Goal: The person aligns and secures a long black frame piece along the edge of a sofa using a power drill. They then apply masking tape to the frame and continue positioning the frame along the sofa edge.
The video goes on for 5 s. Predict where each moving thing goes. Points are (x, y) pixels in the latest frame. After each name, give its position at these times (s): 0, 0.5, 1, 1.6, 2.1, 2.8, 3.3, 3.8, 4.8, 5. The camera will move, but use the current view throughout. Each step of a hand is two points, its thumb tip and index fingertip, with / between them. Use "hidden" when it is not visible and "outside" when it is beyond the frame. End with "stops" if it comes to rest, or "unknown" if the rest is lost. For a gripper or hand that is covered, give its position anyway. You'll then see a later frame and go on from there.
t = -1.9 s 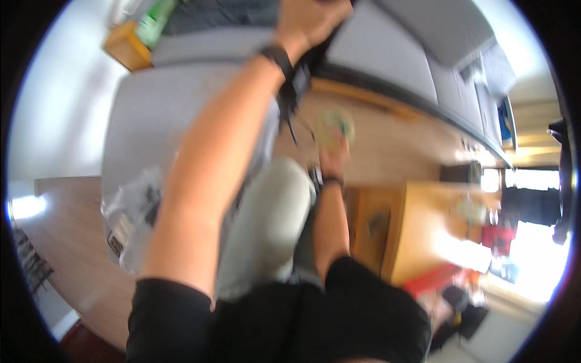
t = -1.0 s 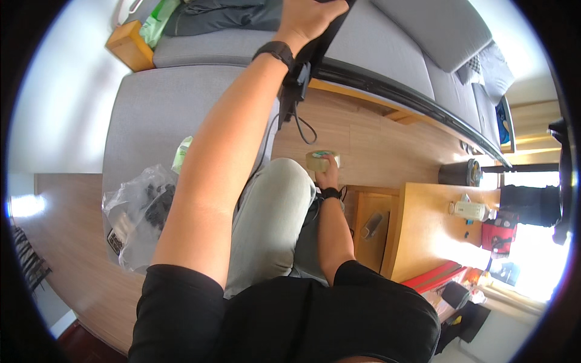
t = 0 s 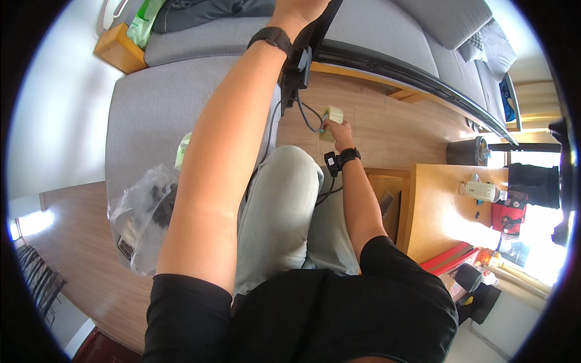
roll of clear tape: (331, 123) (321, 146) (319, 142) (325, 138) (330, 78) (333, 69) (322, 139) (334, 82) (320, 150) (337, 79)
long black metal frame: (320, 27) (325, 19) (325, 19) (327, 14) (320, 25) outside (326, 4) (320, 11) (322, 11) (309, 35)
right hand: (324, 122)/(328, 123) (315, 133)/(318, 135) (313, 147)/(316, 142) (318, 142)/(323, 136) (320, 106)/(322, 98) (319, 100)/(321, 96) (321, 141)/(325, 135) (339, 99)/(337, 94) (320, 132)/(322, 129) (342, 94)/(338, 87)

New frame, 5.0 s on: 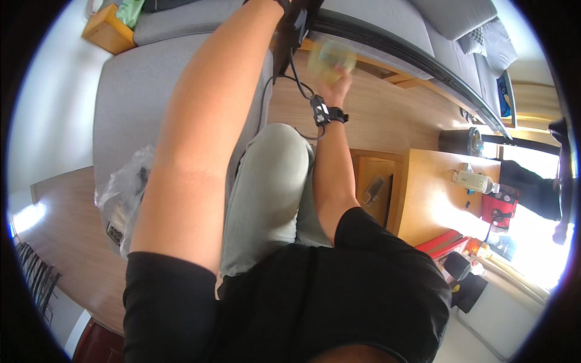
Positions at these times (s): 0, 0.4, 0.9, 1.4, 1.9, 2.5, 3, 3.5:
roll of clear tape: (331, 60) (315, 126) (318, 122) (348, 139) (345, 136) (345, 137) (339, 108) (322, 95)
long black metal frame: (307, 13) outside outside outside outside outside outside outside
right hand: (336, 75)/(332, 67) (309, 126)/(315, 118) (326, 117)/(328, 119) (357, 137)/(356, 136) (347, 136)/(354, 135) (343, 140)/(352, 136) (347, 108)/(346, 107) (323, 95)/(323, 95)

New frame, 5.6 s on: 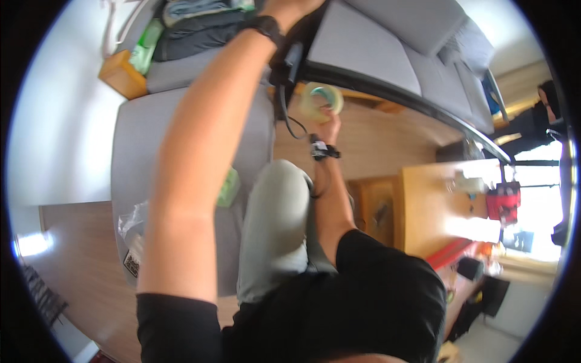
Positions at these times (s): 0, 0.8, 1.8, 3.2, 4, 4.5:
roll of clear tape: (321, 102) (331, 98) (336, 143) (316, 148) (320, 165) (314, 156)
long black metal frame: (310, 29) outside outside (315, 20) (315, 14) (312, 20)
right hand: (316, 120)/(325, 109) (321, 135)/(320, 128) (337, 140)/(334, 139) (310, 141)/(312, 137) (304, 163)/(311, 155) (307, 163)/(311, 157)

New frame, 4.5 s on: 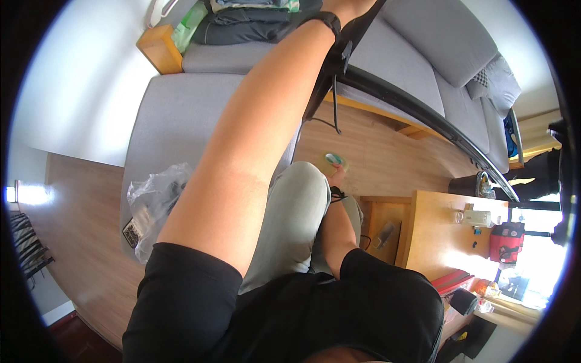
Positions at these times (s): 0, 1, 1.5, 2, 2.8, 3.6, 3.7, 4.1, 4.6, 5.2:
roll of clear tape: (333, 163) (333, 175) (349, 133) (340, 165) (338, 151) (354, 129) (354, 126) (341, 158) (345, 149) hidden
long black metal frame: (360, 29) (360, 27) (360, 30) (358, 28) outside (366, 41) (364, 43) (364, 46) (365, 44) outside
right hand: (325, 168)/(330, 163) (320, 175)/(328, 168) (339, 139)/(343, 130) (327, 174)/(335, 166) (337, 163)/(340, 152) (344, 137)/(352, 132) (345, 136)/(353, 131) (330, 165)/(337, 158) (337, 153)/(340, 147) (345, 142)/(342, 139)

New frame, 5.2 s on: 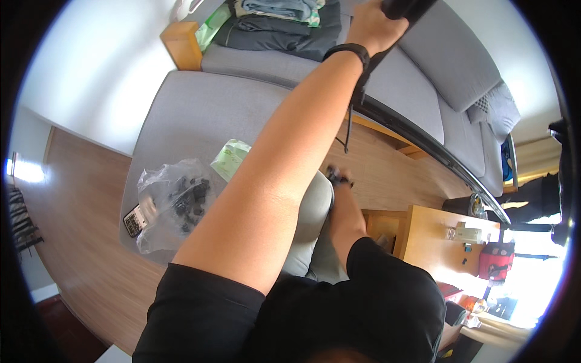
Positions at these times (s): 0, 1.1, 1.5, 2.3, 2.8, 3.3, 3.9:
roll of clear tape: hidden (336, 179) (335, 189) (436, 239) (434, 247) stops
long black metal frame: (404, 14) (377, 54) (356, 72) (361, 68) (365, 55) (334, 24) (282, 17)
left hand: (403, 15)/(393, 6) (397, 13)/(385, 11) (389, 24)/(379, 17) (367, 72)/(364, 55) (358, 69)/(355, 50) (319, 62)/(318, 51) (286, 62)/(275, 58)
right hand: (344, 152)/(341, 149) (329, 182)/(332, 176) (332, 189)/(331, 189) (426, 239)/(443, 241) (349, 228)/(360, 212) (333, 225)/(346, 208) (341, 213)/(338, 208)

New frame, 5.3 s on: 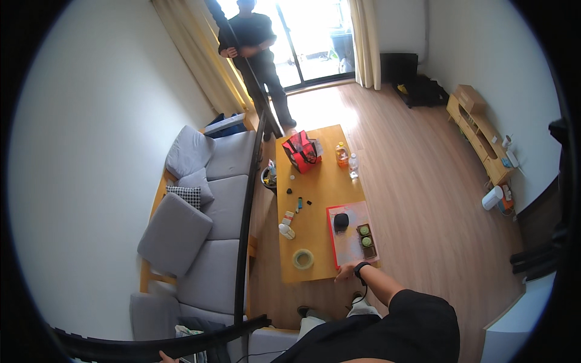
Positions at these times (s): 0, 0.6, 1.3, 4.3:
long black metal frame: (154, 350) (167, 344) (194, 333) (155, 328)
left hand: (159, 349)/(169, 353) (166, 347)/(165, 357) (157, 323)/(159, 333) (173, 326)/(169, 328)
right hand: (337, 281)/(343, 281) (427, 218)/(429, 220) unknown

